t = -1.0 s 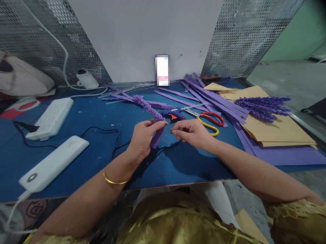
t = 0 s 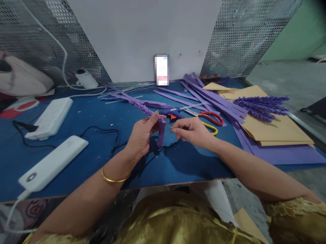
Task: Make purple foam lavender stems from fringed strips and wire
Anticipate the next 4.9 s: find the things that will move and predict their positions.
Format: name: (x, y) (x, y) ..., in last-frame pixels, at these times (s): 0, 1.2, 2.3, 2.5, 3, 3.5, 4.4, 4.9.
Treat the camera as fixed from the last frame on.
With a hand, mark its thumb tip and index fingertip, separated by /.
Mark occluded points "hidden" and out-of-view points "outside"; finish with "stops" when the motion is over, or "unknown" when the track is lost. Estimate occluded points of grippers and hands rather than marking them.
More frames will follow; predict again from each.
purple foam lavender stem on wire: (153, 115) (152, 116) (155, 114) (158, 115) (171, 117) (174, 120) (175, 121) (172, 117)
left hand: (163, 113)/(164, 118) (167, 118)/(163, 120) (166, 117)/(166, 122) (171, 121)/(170, 126) (180, 132)/(178, 136) (181, 137)/(180, 141) (180, 138)/(182, 141) (181, 135)/(179, 137)
right hand: (172, 131)/(176, 137) (172, 132)/(175, 137) (173, 131)/(175, 136) (174, 122)/(173, 127) (174, 129)/(173, 127) (176, 129)/(176, 128) (171, 132)/(179, 129) (169, 127)/(177, 126)

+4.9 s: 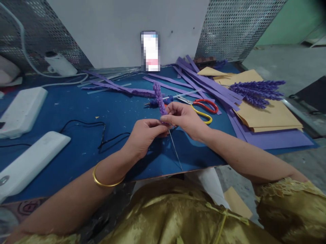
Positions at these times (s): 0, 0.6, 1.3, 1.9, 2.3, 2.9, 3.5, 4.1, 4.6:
purple foam lavender stem on wire: (162, 106) (143, 95) (142, 101) (140, 104) (140, 103) (137, 100) (138, 102) (141, 107) (139, 105)
left hand: (173, 126)/(171, 128) (150, 102)/(156, 109) (158, 110)/(154, 110) (157, 109)/(152, 110) (157, 108)/(152, 108) (148, 102)/(150, 105) (144, 100)/(142, 103) (133, 93)/(132, 99) (116, 84)/(120, 89)
right hand: (159, 117)/(168, 116) (160, 121)/(164, 126) (161, 123)/(163, 129) (162, 125)/(163, 130) (162, 123)/(163, 128) stops

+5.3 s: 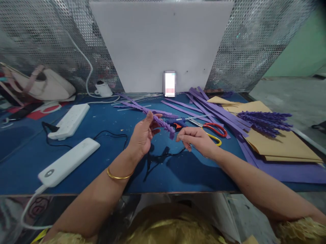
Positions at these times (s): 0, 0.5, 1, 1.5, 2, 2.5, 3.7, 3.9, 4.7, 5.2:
purple foam lavender stem on wire: (163, 124) (161, 123) (163, 124) (160, 124) (161, 126) (156, 122) (149, 118) stops
blue hot glue gun: (180, 123) (180, 123) (180, 123) (180, 123) (182, 123) (194, 116) (180, 134) stops
left hand: (157, 112)/(160, 116) (174, 128)/(173, 126) (176, 127)/(176, 130) (172, 125)/(170, 130) (175, 126)/(173, 132) (166, 121)/(166, 125) (161, 116)/(160, 120) stops
right hand: (179, 138)/(179, 143) (180, 136)/(179, 142) (182, 136)/(180, 141) (189, 122)/(194, 126) (184, 127)/(187, 130) (190, 116)/(191, 118) (175, 141)/(182, 142) (175, 141)/(183, 142) (175, 141)/(184, 143) (174, 142)/(185, 144)

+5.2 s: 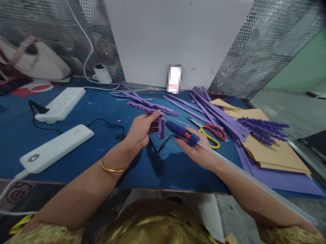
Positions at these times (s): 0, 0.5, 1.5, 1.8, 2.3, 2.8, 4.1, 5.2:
purple foam lavender stem on wire: (150, 110) (149, 110) (146, 109) (144, 108) (138, 108) (138, 107) (156, 113) (185, 127)
blue hot glue gun: (183, 133) (182, 134) (182, 136) (183, 134) (191, 124) (191, 126) (181, 124) (179, 124)
left hand: (164, 110)/(162, 114) (164, 109)/(161, 114) (160, 107)/(158, 112) (157, 106)/(157, 111) (150, 103)/(148, 109) (147, 102)/(147, 108) (169, 114)/(168, 116) (188, 146)/(187, 149)
right hand: (175, 140)/(186, 142) (175, 141)/(186, 143) (174, 143)/(185, 146) (175, 140)/(186, 144) (185, 123)/(183, 134) (186, 122)/(184, 126) (186, 127)/(182, 130) (184, 137)/(180, 134)

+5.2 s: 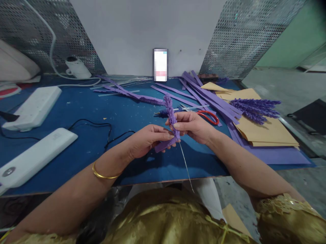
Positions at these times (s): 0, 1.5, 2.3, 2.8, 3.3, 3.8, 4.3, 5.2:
purple foam lavender stem on wire: (172, 117) (171, 119) (171, 118) (173, 114) (176, 115) (174, 117) (175, 113) (153, 102)
left hand: (177, 137)/(178, 140) (181, 140)/(178, 140) (180, 137)/(180, 136) (178, 129)/(177, 132) (177, 135)/(176, 140) (176, 135)/(174, 141) (176, 136)/(176, 137) (164, 117)/(162, 116)
right hand: (172, 127)/(169, 125) (166, 128)/(167, 128) (169, 126)/(171, 127) (171, 128)/(169, 123) (174, 127)/(171, 123) (168, 133)/(174, 129) (166, 128)/(177, 125) (165, 129)/(169, 133)

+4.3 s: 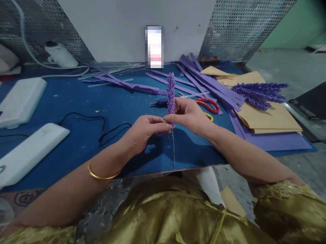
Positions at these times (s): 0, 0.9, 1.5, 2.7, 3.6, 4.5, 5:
purple foam lavender stem on wire: (171, 102) (145, 89) (145, 94) (146, 96) (142, 97) (148, 89) (151, 81)
left hand: (173, 127)/(173, 127) (159, 106)/(157, 105) (161, 106)/(155, 111) (160, 104)/(160, 106) (160, 104)/(159, 106) (145, 91)/(147, 97) (140, 90)/(140, 110)
right hand: (162, 118)/(174, 115) (160, 120)/(165, 124) (162, 121)/(165, 126) (166, 118)/(166, 121) (165, 118)/(167, 122) (169, 108)/(168, 114) (171, 102)/(169, 108)

